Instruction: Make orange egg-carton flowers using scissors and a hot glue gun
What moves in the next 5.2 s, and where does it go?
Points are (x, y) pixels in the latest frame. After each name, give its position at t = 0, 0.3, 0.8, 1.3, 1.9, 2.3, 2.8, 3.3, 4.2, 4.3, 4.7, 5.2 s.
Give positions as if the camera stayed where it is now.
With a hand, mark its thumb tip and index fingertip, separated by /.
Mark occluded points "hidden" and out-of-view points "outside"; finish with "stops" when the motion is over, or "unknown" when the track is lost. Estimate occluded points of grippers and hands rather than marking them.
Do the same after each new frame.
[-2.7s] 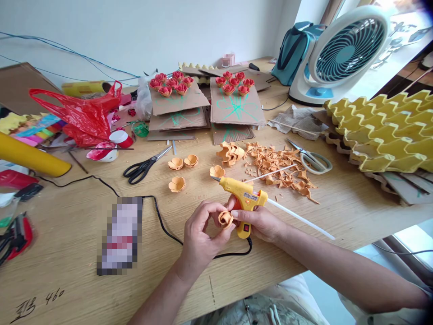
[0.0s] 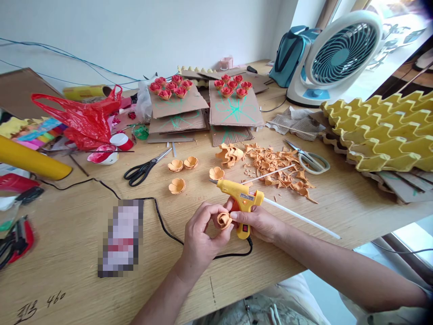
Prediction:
rolled orange egg-carton flower bud: (224, 219) (224, 217) (225, 218) (224, 220) (224, 219) (223, 218) (224, 217) (224, 216) (224, 221) (224, 222) (216, 217) (215, 215)
left hand: (228, 221)/(227, 216) (227, 221)/(227, 213) (226, 221)/(227, 214) (227, 222)/(228, 215) (227, 221)/(228, 214) (227, 221)/(228, 213) (228, 221)/(229, 211) (230, 223)/(228, 210) (229, 223)/(228, 217) (229, 224)/(228, 219) (220, 219)/(221, 212) (219, 218)/(219, 207)

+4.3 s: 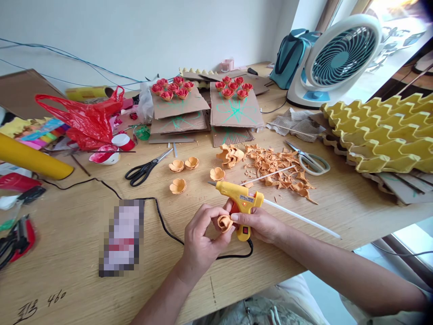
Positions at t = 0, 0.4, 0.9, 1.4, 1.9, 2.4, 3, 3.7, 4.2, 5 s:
rolled orange egg-carton flower bud: (225, 222) (217, 217) (215, 215) (216, 216) (217, 217) (219, 218) (221, 219) stops
left hand: (229, 224)/(228, 219) (221, 219)/(221, 212) (219, 218)/(219, 207) (219, 219)/(221, 211) (221, 219)/(221, 212) (223, 221)/(222, 214) (227, 220)/(225, 216) stops
right hand: (231, 219)/(227, 215) (234, 209)/(226, 211) (235, 211)/(227, 210) (232, 218)/(226, 215) (233, 215)/(228, 214) (232, 216)/(229, 215) (230, 220)/(233, 215) stops

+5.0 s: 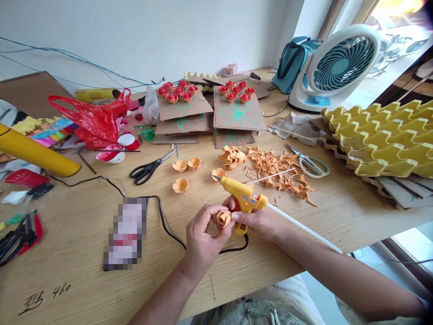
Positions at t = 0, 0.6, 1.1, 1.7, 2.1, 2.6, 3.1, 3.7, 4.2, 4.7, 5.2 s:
yellow hot glue gun: (245, 196) (244, 193) (247, 194) (248, 209) (247, 208) (247, 209) (247, 209) (246, 211) (246, 212) (245, 212) (249, 194)
rolled orange egg-carton flower bud: (224, 218) (231, 214) (221, 213) (202, 202) (202, 204) (204, 203) (204, 204) (204, 203) (204, 205) (202, 204) (218, 209)
left hand: (229, 220)/(228, 214) (230, 222)/(231, 204) (227, 219)/(221, 209) (209, 207)/(195, 186) (209, 208)/(204, 192) (210, 207)/(206, 192) (210, 207)/(207, 193) (209, 207)/(207, 194) (209, 207)/(206, 194) (207, 208)/(205, 196) (227, 214)/(217, 205)
right hand: (232, 217)/(231, 210) (234, 203)/(233, 211) (235, 205)/(231, 211) (236, 220)/(239, 228) (235, 220)/(240, 227) (234, 220)/(239, 224) (231, 222)/(239, 223) (230, 221)/(242, 226) (228, 223)/(241, 228) (229, 221)/(240, 226) (232, 209)/(238, 210)

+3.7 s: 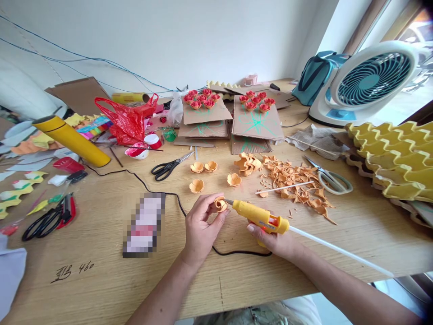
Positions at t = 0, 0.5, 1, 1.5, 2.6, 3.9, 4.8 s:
yellow hot glue gun: (261, 218) (261, 219) (260, 219) (265, 201) (262, 204) stops
rolled orange egg-carton flower bud: (221, 205) (221, 206) (218, 205) (233, 212) (236, 217) (236, 220) (237, 221)
left hand: (225, 209)/(224, 196) (225, 209)/(223, 196) (223, 209)/(223, 198) (242, 218)/(233, 208) (244, 223)/(237, 216) (244, 223)/(239, 221) (244, 224)/(240, 221)
right hand: (244, 225)/(255, 233) (243, 226)/(254, 234) (244, 225)/(253, 232) (248, 213)/(253, 216) (244, 220)/(250, 215) stops

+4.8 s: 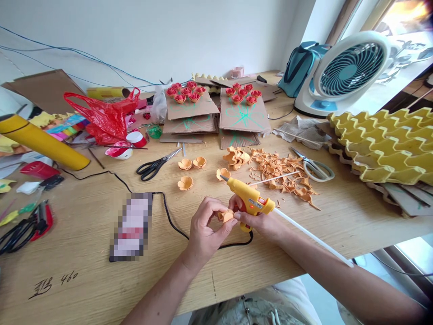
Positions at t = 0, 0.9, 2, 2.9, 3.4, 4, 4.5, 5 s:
left hand: (233, 218)/(228, 216) (233, 217)/(229, 212) (232, 217)/(229, 211) (232, 217)/(229, 213) (232, 216)/(226, 211) (231, 216)/(227, 216) (232, 217)/(225, 214) (230, 220)/(218, 206)

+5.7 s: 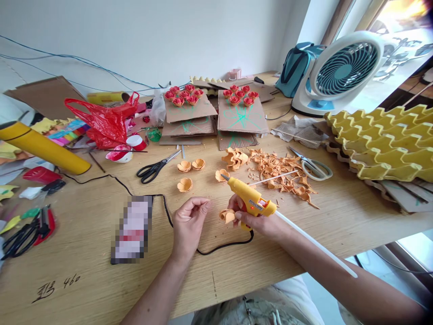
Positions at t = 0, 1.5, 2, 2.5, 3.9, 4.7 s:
left hand: (209, 203)/(209, 204) (228, 217)/(221, 206) (229, 218)/(226, 216) (229, 217)/(226, 218) (229, 217)/(227, 215) (228, 217)/(227, 212)

